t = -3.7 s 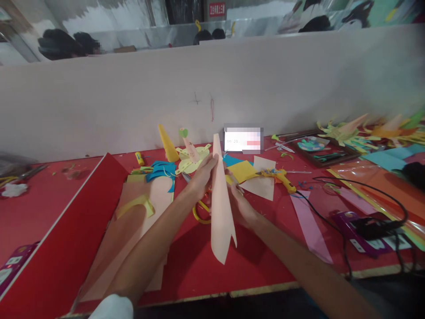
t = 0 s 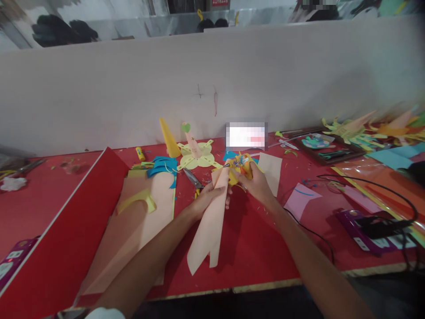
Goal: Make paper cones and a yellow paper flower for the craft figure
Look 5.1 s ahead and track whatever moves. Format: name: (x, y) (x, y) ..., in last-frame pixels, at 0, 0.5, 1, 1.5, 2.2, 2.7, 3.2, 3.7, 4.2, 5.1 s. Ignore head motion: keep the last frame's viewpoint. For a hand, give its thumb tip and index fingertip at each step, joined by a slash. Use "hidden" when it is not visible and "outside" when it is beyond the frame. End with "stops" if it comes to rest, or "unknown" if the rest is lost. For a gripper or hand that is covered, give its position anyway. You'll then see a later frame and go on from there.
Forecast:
right hand: (237, 171)/(244, 170) (240, 173)/(246, 172) (243, 175)/(244, 173) (243, 169)/(253, 167) (251, 172)/(251, 170) (252, 172)/(250, 172) (244, 172)/(253, 169) (251, 171)/(252, 169) (253, 172)/(253, 171) (247, 171)/(253, 168)

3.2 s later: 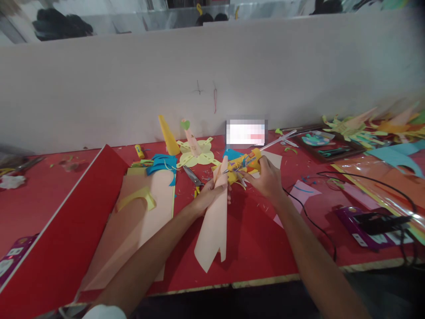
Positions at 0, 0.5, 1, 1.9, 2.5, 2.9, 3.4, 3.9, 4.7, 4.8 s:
peach paper cone: (214, 218) (214, 218) (214, 218) (214, 218) (214, 218) (215, 218) (214, 218) (219, 220) (220, 209) (220, 209)
yellow hot glue gun: (248, 161) (246, 162) (245, 163) (248, 162) (247, 161) (289, 160) (295, 175) stops
left hand: (231, 184)/(227, 185) (231, 185)/(228, 187) (231, 185)/(227, 184) (231, 184)/(228, 186) (230, 184)/(228, 185) (230, 184)/(228, 185) (228, 185)/(229, 186) (230, 186)/(231, 187) (228, 183)/(226, 169) (228, 183)/(228, 169)
right hand: (243, 169)/(252, 166) (251, 168)/(251, 166) (253, 170)/(252, 169) (246, 168)/(252, 166) (246, 169)/(254, 166) (277, 166)/(292, 167) (239, 157)/(234, 162) (228, 168)/(229, 174) (237, 162)/(237, 166) (237, 162)/(237, 167)

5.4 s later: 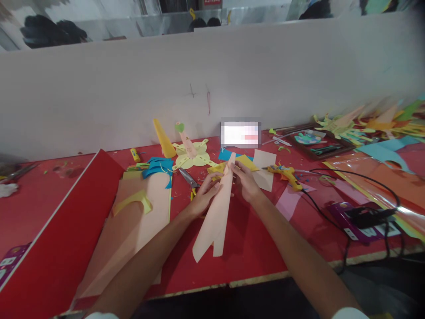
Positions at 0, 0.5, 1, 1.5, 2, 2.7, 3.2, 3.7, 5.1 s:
peach paper cone: (218, 212) (219, 213) (216, 211) (216, 206) (222, 201) (232, 210) (229, 207) (230, 207) (233, 205)
left hand: (223, 184)/(223, 177) (224, 186)/(224, 177) (225, 186)/(224, 176) (218, 181)/(214, 172) (214, 177)/(213, 177) (206, 172)/(206, 175) (205, 173)/(205, 175) (208, 174)/(208, 174) (208, 176)/(205, 177)
right hand: (231, 164)/(231, 167) (238, 159)/(228, 165) (223, 170)/(223, 163) (228, 166)/(218, 165) (219, 173)/(216, 169) (213, 183)/(206, 177) (214, 182)/(204, 177) (215, 180)/(206, 178) (216, 180)/(210, 180)

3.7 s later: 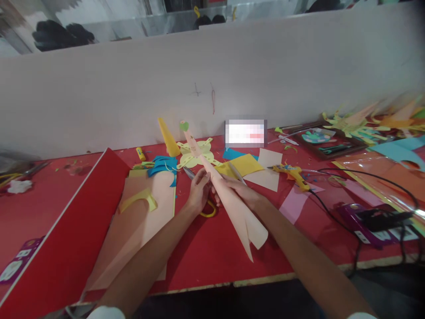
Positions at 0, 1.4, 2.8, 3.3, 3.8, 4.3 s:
peach paper cone: (234, 206) (237, 204) (237, 205) (239, 206) (231, 166) (227, 168)
left hand: (212, 173)/(212, 173) (213, 174)/(209, 175) (198, 167)/(193, 165) (195, 168)/(193, 170) (182, 162)/(178, 164) (180, 162)/(176, 164)
right hand: (220, 179)/(210, 177) (220, 179)/(215, 178) (221, 187)/(211, 178) (222, 185)/(211, 185) (267, 156)/(269, 160) (249, 170)/(248, 165)

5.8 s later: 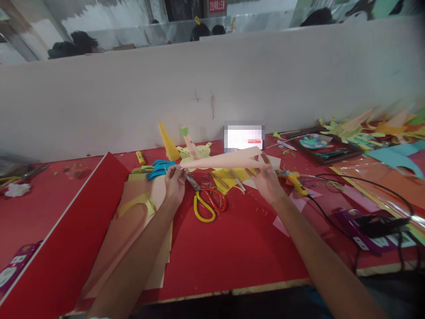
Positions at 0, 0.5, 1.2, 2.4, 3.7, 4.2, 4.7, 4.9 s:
peach paper cone: (224, 160) (226, 165) (241, 167) (206, 159) (198, 147) (201, 150) (203, 151) (206, 155)
scissors with yellow and red handles: (203, 196) (203, 196) (203, 196) (205, 198) (251, 184) (247, 188) stops
left hand: (182, 167)/(178, 168) (180, 164)/(175, 167) (190, 161)/(186, 160) (215, 175)/(217, 149) (205, 151)/(203, 142) (203, 157)/(203, 142) (207, 160)/(202, 146) (209, 165)/(208, 150)
right hand: (262, 166)/(261, 155) (263, 162)/(262, 160) (252, 166)/(253, 166) (209, 200)/(205, 183) (253, 185)/(236, 192) (239, 196)/(240, 185) (239, 197)/(238, 185) (240, 197)/(239, 189)

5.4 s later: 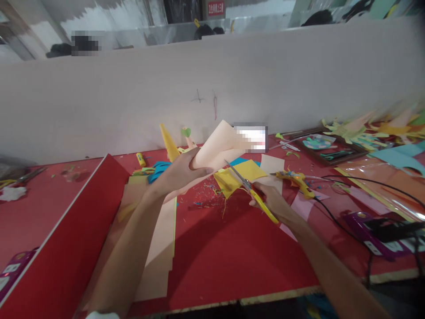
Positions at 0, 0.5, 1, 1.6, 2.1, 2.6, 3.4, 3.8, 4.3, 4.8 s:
peach paper cone: (211, 157) (211, 157) (213, 160) (213, 162) (214, 163) stops
left hand: (214, 168)/(212, 156) (214, 168)/(212, 155) (217, 171)/(214, 159) (216, 172)/(215, 163) (217, 169)/(214, 163) (217, 170)/(216, 165) (216, 170)/(214, 164) (217, 165)/(214, 166) (216, 165)/(210, 167) (217, 163)/(205, 170)
right hand: (245, 200)/(250, 196) (243, 200)/(258, 200) (244, 201)/(251, 198) (242, 202)/(248, 197) (243, 201)/(248, 197) (242, 201)/(254, 199) (243, 202)/(251, 200) stops

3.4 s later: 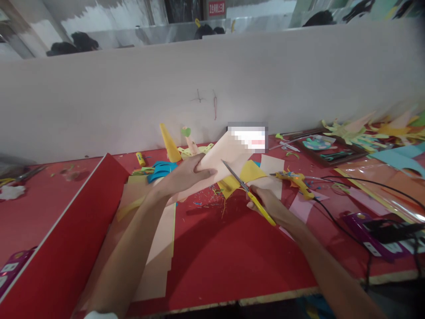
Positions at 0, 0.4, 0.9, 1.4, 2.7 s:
peach paper cone: (214, 164) (214, 164) (213, 165) (213, 166) (214, 179)
left hand: (216, 170)/(214, 164) (217, 165)/(214, 166) (216, 166)/(210, 167) (217, 163)/(204, 170) (223, 173)/(207, 177)

